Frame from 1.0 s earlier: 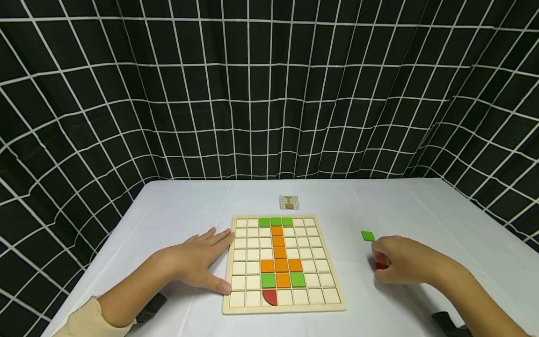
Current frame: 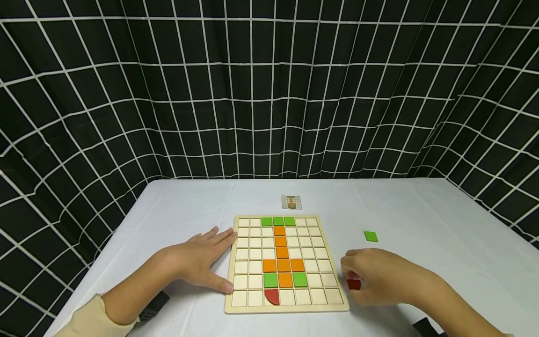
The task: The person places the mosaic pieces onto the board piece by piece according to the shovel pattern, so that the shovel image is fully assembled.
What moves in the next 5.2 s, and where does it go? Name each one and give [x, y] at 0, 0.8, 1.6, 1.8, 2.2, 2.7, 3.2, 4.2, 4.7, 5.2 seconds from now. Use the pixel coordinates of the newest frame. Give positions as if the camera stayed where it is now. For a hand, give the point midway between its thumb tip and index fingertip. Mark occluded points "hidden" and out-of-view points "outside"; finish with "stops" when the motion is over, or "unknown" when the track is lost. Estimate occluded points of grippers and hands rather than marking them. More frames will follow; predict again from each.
red quarter-circle tile: [355, 284] [332, 289] [306, 292] [305, 292] [304, 293] stops
right hand: [361, 288] [338, 293] [315, 295] [311, 293] [308, 298] [310, 309] [321, 305] [373, 245] stops

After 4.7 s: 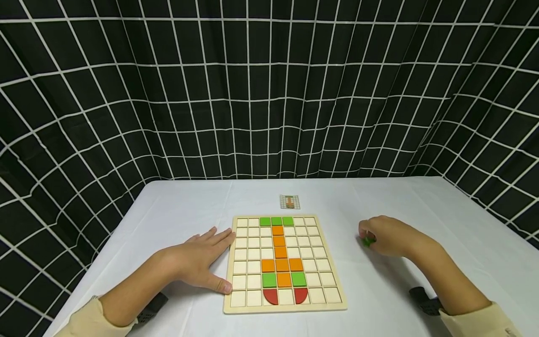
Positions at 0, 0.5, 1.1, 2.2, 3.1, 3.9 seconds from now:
green square tile: [369, 240] [366, 242] [357, 244] [336, 254] [309, 276] [286, 297]
right hand: [372, 245] [372, 246] [361, 248] [341, 261] [319, 280] [295, 298]

